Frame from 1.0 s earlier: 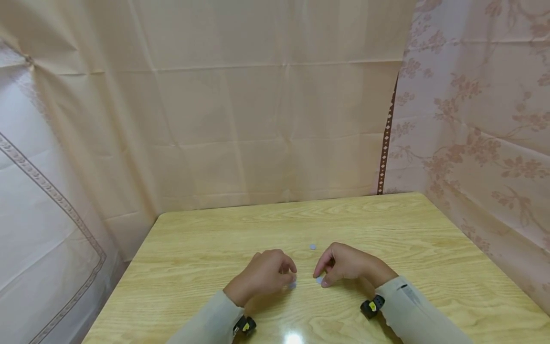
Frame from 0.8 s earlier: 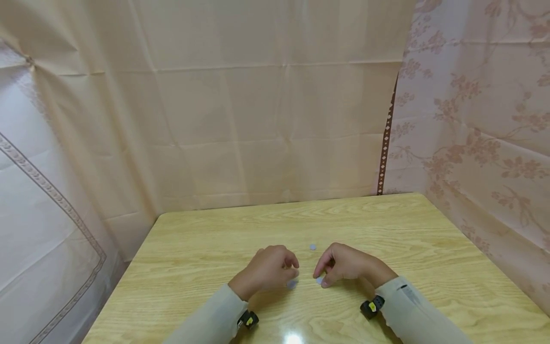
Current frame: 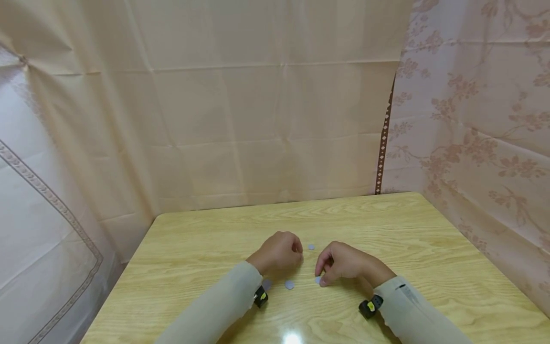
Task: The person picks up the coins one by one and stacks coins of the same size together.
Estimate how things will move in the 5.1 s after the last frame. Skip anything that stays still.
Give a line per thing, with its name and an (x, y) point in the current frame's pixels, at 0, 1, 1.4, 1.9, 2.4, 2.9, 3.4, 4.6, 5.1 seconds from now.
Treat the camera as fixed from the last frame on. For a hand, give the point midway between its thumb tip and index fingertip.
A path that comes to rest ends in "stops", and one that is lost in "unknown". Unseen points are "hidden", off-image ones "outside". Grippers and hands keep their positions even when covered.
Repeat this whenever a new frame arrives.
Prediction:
small silver coin: (311, 247) (312, 248) (312, 248) (312, 249) (312, 249) (313, 245) (310, 240) (315, 269) (316, 276)
left hand: (301, 258) (312, 250) (313, 250) (313, 251) (313, 250) (313, 246) (312, 241) (315, 268) (315, 278)

